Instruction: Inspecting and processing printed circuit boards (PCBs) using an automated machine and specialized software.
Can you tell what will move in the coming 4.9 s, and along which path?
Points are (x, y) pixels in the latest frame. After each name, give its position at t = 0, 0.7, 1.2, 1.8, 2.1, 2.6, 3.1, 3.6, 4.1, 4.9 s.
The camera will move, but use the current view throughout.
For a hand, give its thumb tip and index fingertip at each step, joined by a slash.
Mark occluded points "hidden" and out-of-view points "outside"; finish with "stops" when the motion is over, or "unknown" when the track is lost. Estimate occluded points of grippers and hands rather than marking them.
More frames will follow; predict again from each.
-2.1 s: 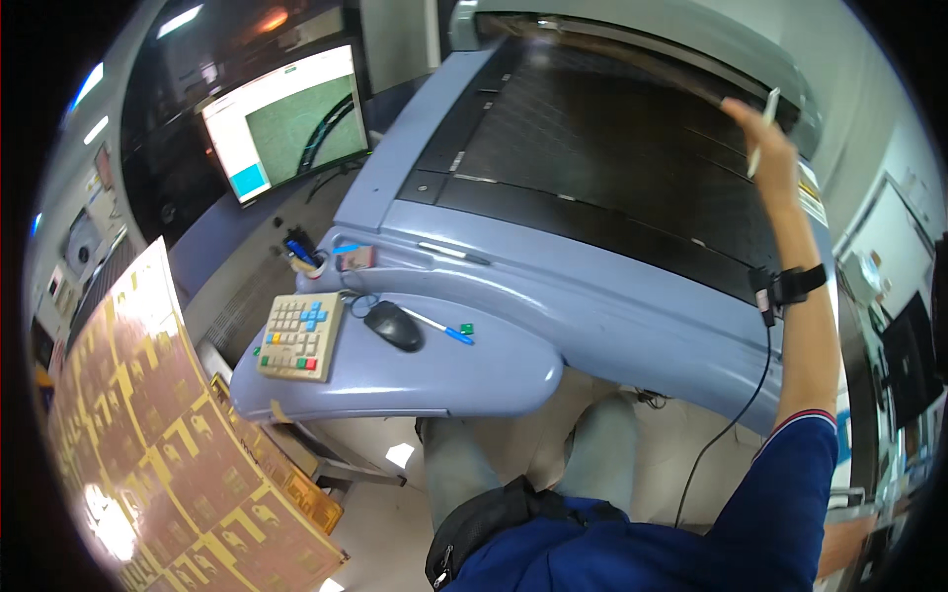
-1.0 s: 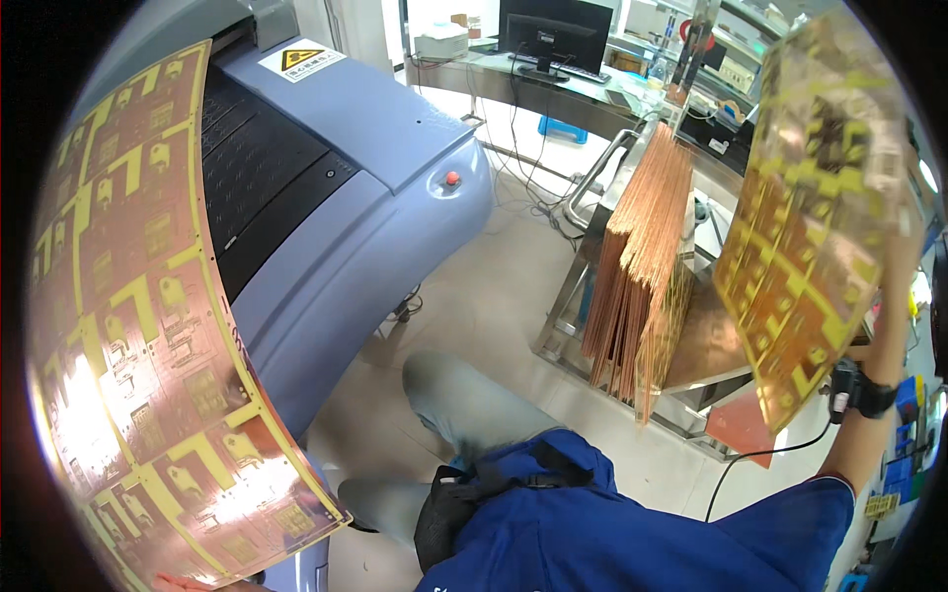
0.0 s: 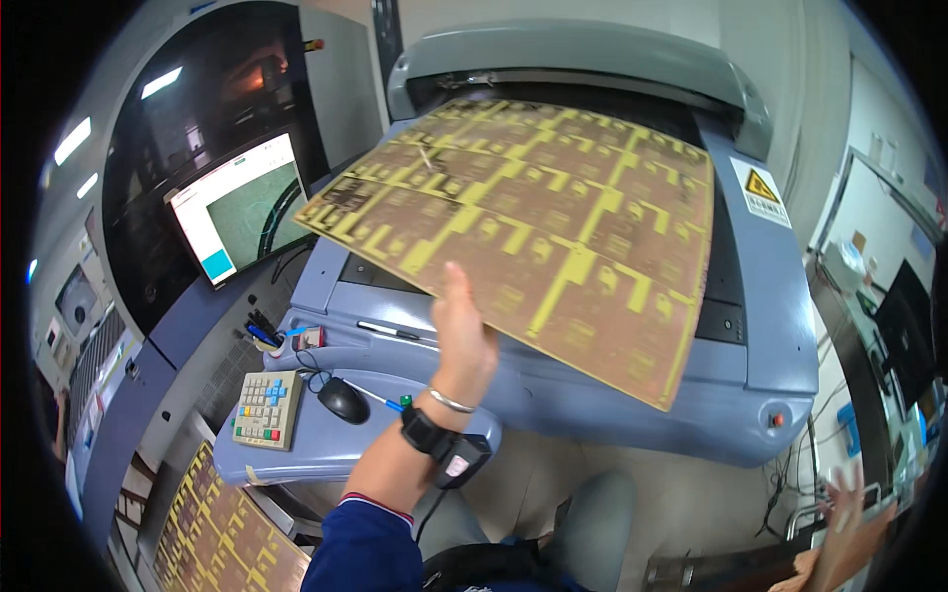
copper and yellow PCB panel: (536, 207) (560, 181) (552, 181) (546, 188) (539, 193) (508, 195) stops
white pen-shaped craft knife: hidden hidden hidden (714, 291) (675, 306) (506, 356) (505, 363) (505, 377) stops
left hand: (451, 263)/(475, 253) (503, 244)/(502, 248) (459, 258)/(448, 244) (443, 268)/(442, 245) (381, 322)/(385, 300) (235, 427)/(239, 425) (232, 426)/(240, 423) stops
right hand: (846, 489)/(857, 465) (754, 263)/(747, 254) (742, 254)/(733, 246) (699, 292)/(697, 271) (662, 305)/(657, 277) (498, 358)/(479, 348) (502, 364)/(481, 355) (500, 376)/(482, 361) stops

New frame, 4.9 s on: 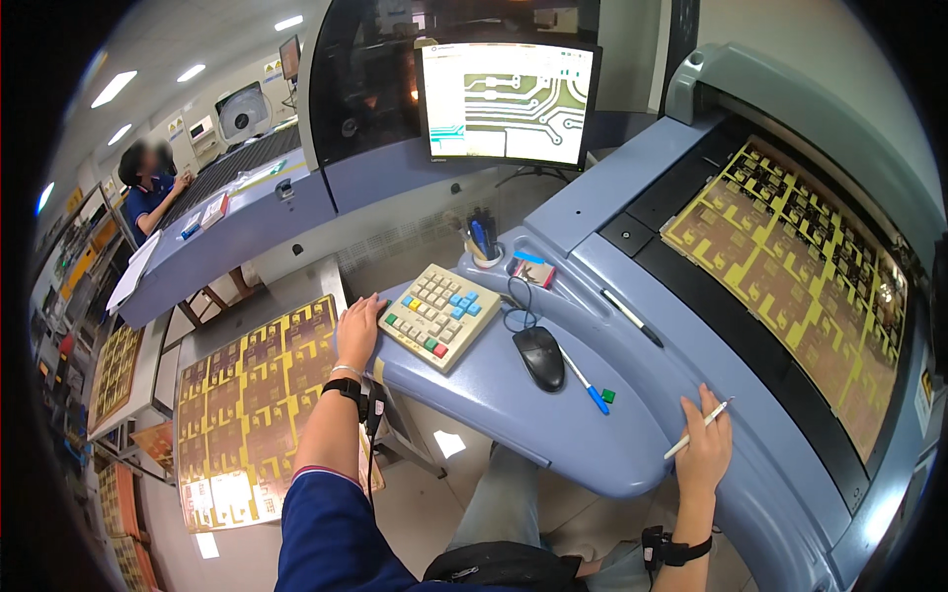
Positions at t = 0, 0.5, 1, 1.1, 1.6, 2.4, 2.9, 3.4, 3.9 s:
white pen-shaped craft knife: (698, 428) (697, 428) (697, 428) (696, 428) (696, 428) (697, 429) (697, 428) (696, 430) (733, 404)
right hand: (692, 424)/(691, 404) (691, 424)/(689, 405) (693, 426)/(690, 404) (693, 426)/(690, 404) (689, 424)/(689, 405) (690, 424)/(689, 403) (690, 424)/(689, 404) (690, 424)/(690, 404) (719, 400)/(718, 381)

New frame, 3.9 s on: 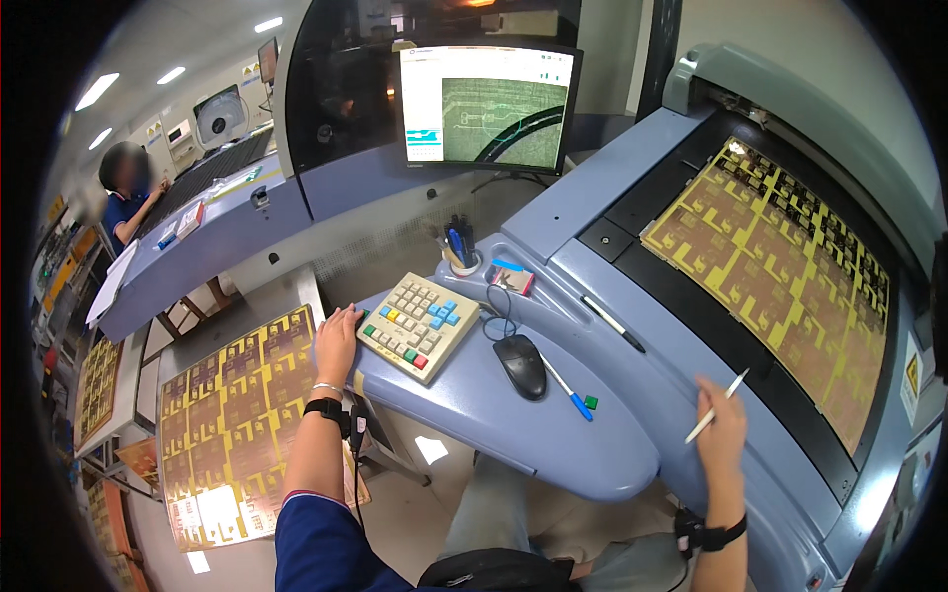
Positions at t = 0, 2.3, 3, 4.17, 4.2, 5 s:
copper and yellow PCB panel: (788, 266) hidden (831, 311) (786, 271) stops
white pen-shaped craft knife: (717, 406) hidden hidden (815, 477) (806, 473) (736, 428)
left hand: (350, 314)/(358, 314) (809, 441)/(844, 410) (743, 348)/(763, 315) (570, 287)/(579, 266) (548, 284)/(557, 264) (362, 313)/(367, 313)

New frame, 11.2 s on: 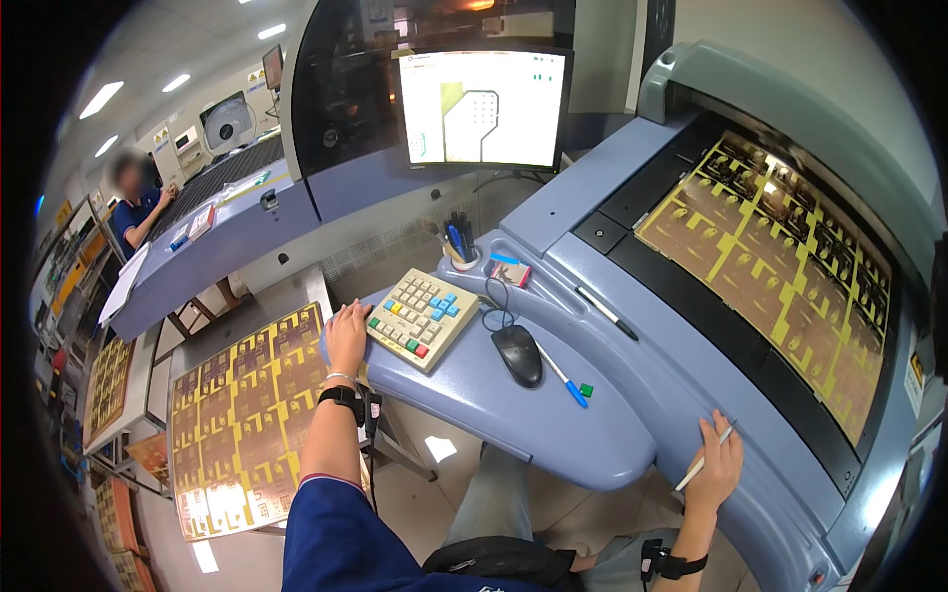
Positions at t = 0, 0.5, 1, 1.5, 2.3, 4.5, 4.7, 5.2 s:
copper and yellow PCB panel: (253, 422) (253, 422) (253, 422) (260, 423) (262, 437) (820, 326) (810, 332) (821, 319)
white pen-shaped craft knife: (707, 456) (707, 456) (707, 456) (802, 362) (814, 354) hidden hidden hidden
left hand: (360, 308)/(368, 307) (358, 306)/(366, 307) (354, 306)/(363, 307) (300, 433)/(296, 418) (252, 542)/(256, 539) (730, 281)/(729, 261) (704, 259)/(725, 273) (737, 288)/(754, 289)
right hand: (710, 442)/(709, 425) (707, 442)/(708, 426) (712, 440)/(711, 424) (796, 358)/(803, 325) (818, 338)/(810, 311) unknown

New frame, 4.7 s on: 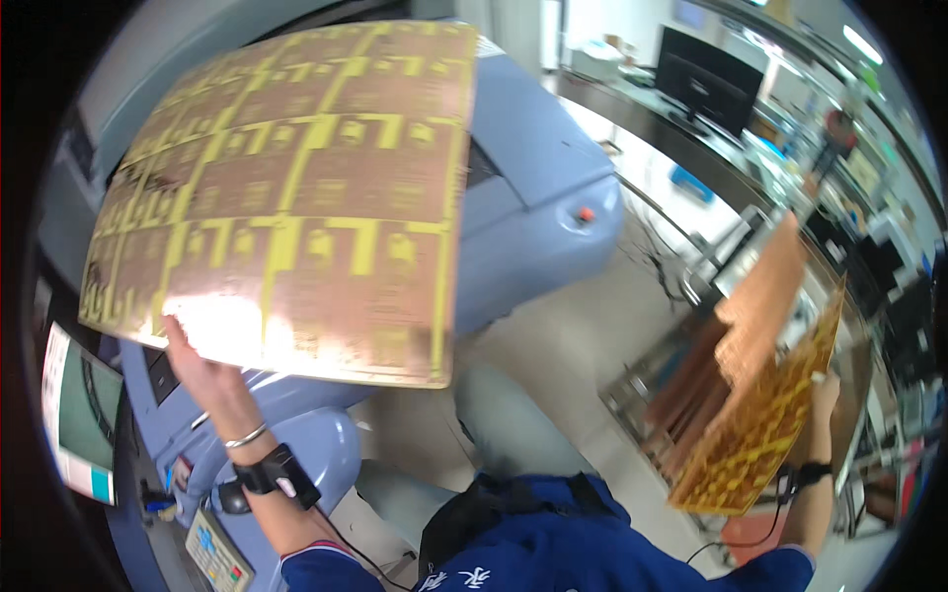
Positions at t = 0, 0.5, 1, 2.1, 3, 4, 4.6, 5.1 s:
copper and yellow PCB panel: (281, 192) (250, 191) (237, 182) (236, 185) (199, 212) stops
white pen-shaped craft knife: (818, 377) (769, 286) (486, 134) (394, 151) (341, 298) stops
left hand: (168, 314)/(183, 295) (185, 298)/(200, 268) (242, 233)/(268, 210) (189, 387)/(174, 368) outside/(228, 589) outside stops
right hand: (818, 371)/(819, 363) (750, 261)/(747, 240) (455, 139)/(451, 146) (384, 160)/(367, 147) (327, 295)/(313, 298) (332, 299)/(316, 300) stops

